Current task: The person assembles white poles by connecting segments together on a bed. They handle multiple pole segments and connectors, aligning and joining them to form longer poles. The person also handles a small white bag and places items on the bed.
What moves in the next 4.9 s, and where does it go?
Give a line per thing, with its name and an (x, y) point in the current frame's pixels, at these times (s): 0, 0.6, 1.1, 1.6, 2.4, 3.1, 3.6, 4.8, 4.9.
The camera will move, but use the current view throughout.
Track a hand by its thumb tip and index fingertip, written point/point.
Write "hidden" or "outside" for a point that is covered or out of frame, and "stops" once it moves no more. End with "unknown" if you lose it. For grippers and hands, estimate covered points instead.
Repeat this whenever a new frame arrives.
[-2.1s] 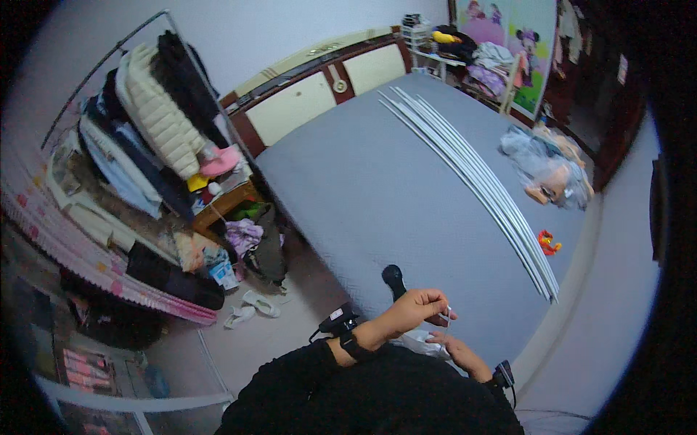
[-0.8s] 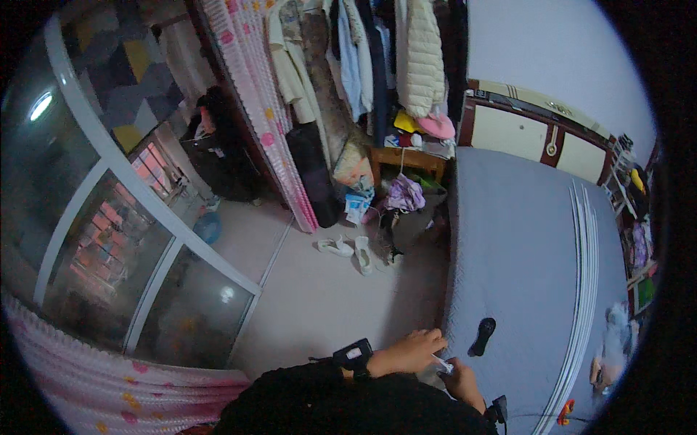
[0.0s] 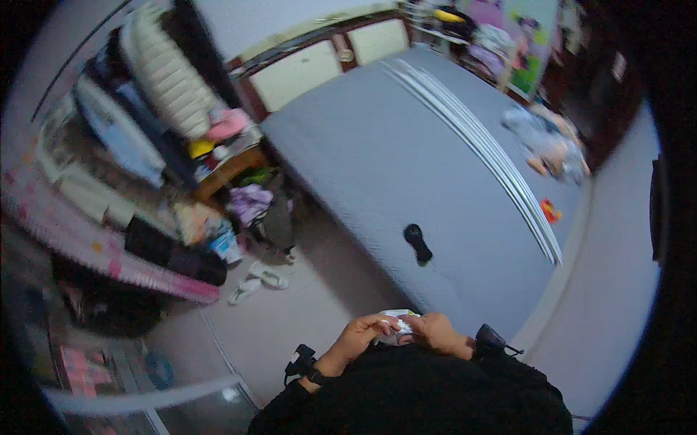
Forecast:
white plastic bag with yellow print: (399, 326) (468, 344) (497, 400) (511, 434) (516, 393) (496, 374) (503, 375) (519, 321) (517, 317)
left hand: (382, 324)/(388, 331) (474, 323)/(466, 333) (517, 388)/(512, 388) (483, 387)/(479, 389) (516, 406)/(526, 398) (494, 378)/(497, 372) (497, 377)/(501, 371) (519, 328)/(521, 323) (516, 322)/(519, 317)
right hand: (402, 340)/(404, 321) (469, 365)/(473, 362) (510, 410)/(512, 410) outside (517, 412)/(523, 407) (494, 396)/(494, 396) (493, 411)/(493, 415) (547, 343)/(545, 342) (548, 338)/(547, 336)

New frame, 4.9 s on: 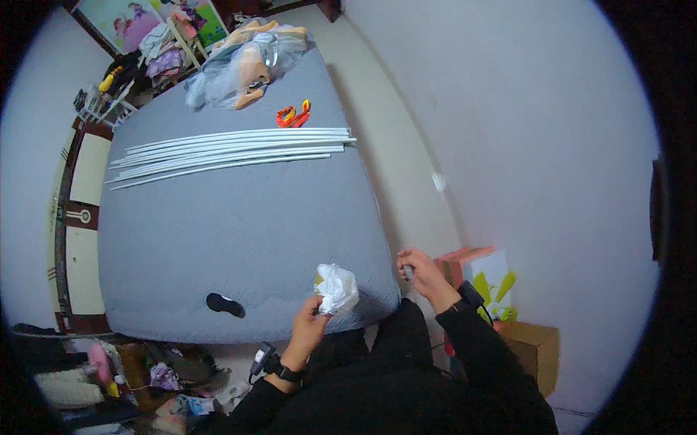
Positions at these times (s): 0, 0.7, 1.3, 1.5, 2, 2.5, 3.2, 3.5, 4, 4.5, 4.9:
white plastic bag with yellow print: (337, 289) (329, 253) (345, 223) stops
long white pole: hidden (258, 134) (264, 132) (267, 159) (260, 171) (266, 170) (264, 178) (265, 180) (265, 183) (262, 185) (257, 184)
white plastic hook connector: hidden hidden hidden (351, 156) (351, 159) (351, 163) (351, 170) (351, 172) (351, 177) stops
small white plastic connector: (408, 271) (386, 216) (368, 176) (363, 164) hidden hidden hidden hidden hidden hidden hidden
left hand: (328, 311)/(327, 303) (333, 264)/(325, 258) (324, 195)/(318, 192) (294, 152)/(307, 149) (289, 165)/(303, 163) (284, 157)/(300, 157) (281, 164)/(298, 167) (283, 169)/(301, 170) (279, 166)/(296, 164) (277, 162)/(297, 163) (273, 165)/(292, 163)
right hand: (403, 259)/(402, 256) (361, 143)/(361, 141) (350, 136)/(351, 134) (348, 158)/(349, 158) (339, 177)/(346, 185) (337, 160)/(339, 166) (341, 173)/(340, 182) (342, 179)/(341, 187) (353, 179)/(350, 178) stops

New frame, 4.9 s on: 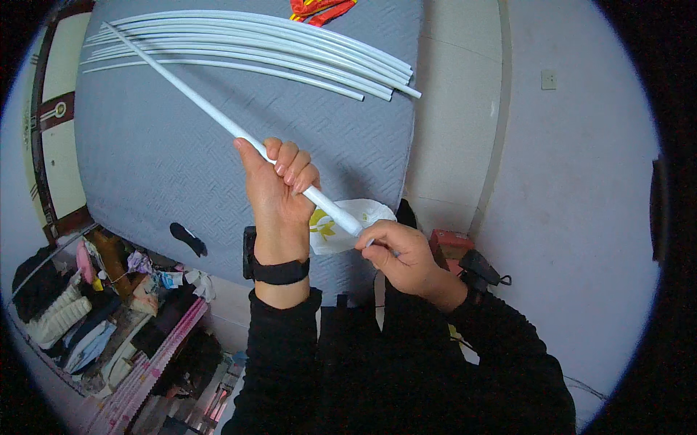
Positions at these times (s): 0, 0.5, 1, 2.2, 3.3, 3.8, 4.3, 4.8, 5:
long white pole: (227, 124) (225, 117) (223, 124) (220, 136) (210, 218) (182, 272) (169, 271) (167, 216) (169, 207)
white plastic hook connector: (364, 236) (351, 224) (342, 225) (357, 247) hidden (264, 361) (262, 363) (269, 349) (272, 344)
small white plastic connector: hidden (383, 260) (381, 213) (350, 206) (329, 168) stops
left hand: (236, 141)/(271, 159) (237, 131)/(265, 142) (240, 137)/(261, 147) (238, 153)/(268, 170) (311, 293)/(316, 309) (254, 342)/(268, 349) (254, 349)/(264, 359) (291, 321)/(294, 338) (295, 315)/(299, 330)
right hand: (365, 250)/(362, 244) (364, 222)/(345, 214) (391, 219)/(386, 170) (344, 186)/(332, 209) (229, 243)/(244, 261) (190, 256)/(202, 280) (192, 261)/(203, 284) (222, 253)/(232, 276) (226, 252)/(237, 273)

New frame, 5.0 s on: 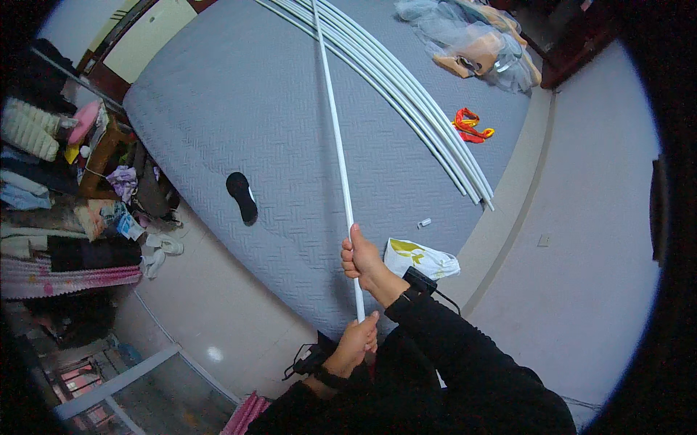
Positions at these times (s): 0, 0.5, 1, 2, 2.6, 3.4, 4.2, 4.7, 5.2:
long white pole: (340, 152) (351, 193) (346, 182) (391, 118) (363, 108) (319, 239) (429, 260) (481, 288) (493, 292)
white plastic hook connector: (364, 326) (368, 318) (363, 322) hidden (543, 317) (635, 162) hidden hidden hidden
left hand: (376, 312)/(368, 330) (371, 327)/(378, 325) (366, 330)/(371, 325) (341, 306)/(349, 302) (272, 234)/(257, 211) (290, 266)/(268, 272) (254, 326)/(230, 333) (250, 342)/(231, 347) (261, 355)/(250, 354)
right hand: (355, 224)/(350, 248) (357, 206)/(350, 223) (353, 210)/(345, 222) (451, 276)/(453, 282) (507, 273)/(518, 280) (533, 158)/(506, 152) (576, 171)/(567, 159) (632, 209)/(621, 219) (635, 199)/(632, 196)

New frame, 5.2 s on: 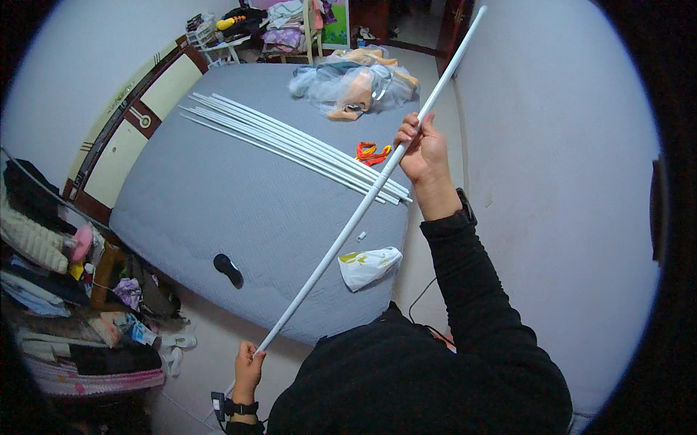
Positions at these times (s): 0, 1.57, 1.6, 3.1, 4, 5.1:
long white pole: (351, 226) (364, 225) (364, 225) (349, 222) (372, 223) (385, 211)
white plastic hook connector: (484, 10) (496, 45) (497, 43) (482, 8) hidden hidden
left hand: (262, 351)/(255, 353) (249, 361)/(256, 370) (249, 361)/(256, 370) (256, 358)/(260, 362) (291, 364)/(291, 380) (297, 377)/(300, 380)
right hand: (433, 113)/(418, 116) (453, 112)/(438, 112) (453, 111)/(438, 112) (412, 120)/(405, 123) (425, 111)/(411, 124) (447, 79)/(433, 92)

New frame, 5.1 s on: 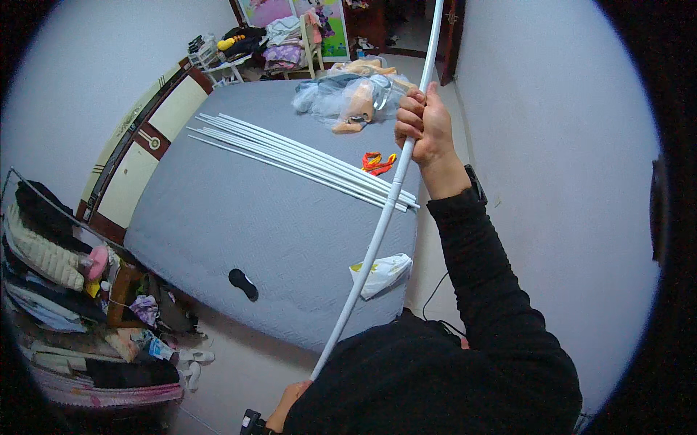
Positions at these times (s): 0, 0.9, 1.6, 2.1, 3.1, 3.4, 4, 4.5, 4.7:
long white pole: (386, 217) (368, 223) (365, 222) (370, 211) (364, 221) (315, 279) (291, 291) (326, 251) (338, 243)
white plastic hook connector: hidden (473, 19) (461, 22) hidden hidden hidden hidden outside outside
left hand: (311, 383)/(314, 387) (285, 360)/(282, 373) (284, 364)/(280, 374) (298, 377)/(300, 396) (287, 360)/(282, 370) (261, 351)/(247, 352) (228, 353)/(216, 355) (289, 350)/(284, 349) (289, 369)/(285, 369)
right hand: (434, 85)/(421, 99) (427, 117)/(413, 129) (416, 124)/(397, 131) (406, 130)/(388, 126) (409, 107)/(406, 133) (443, 95)/(444, 112) (447, 112)/(448, 120) (355, 160)/(348, 166) (362, 163)/(354, 166)

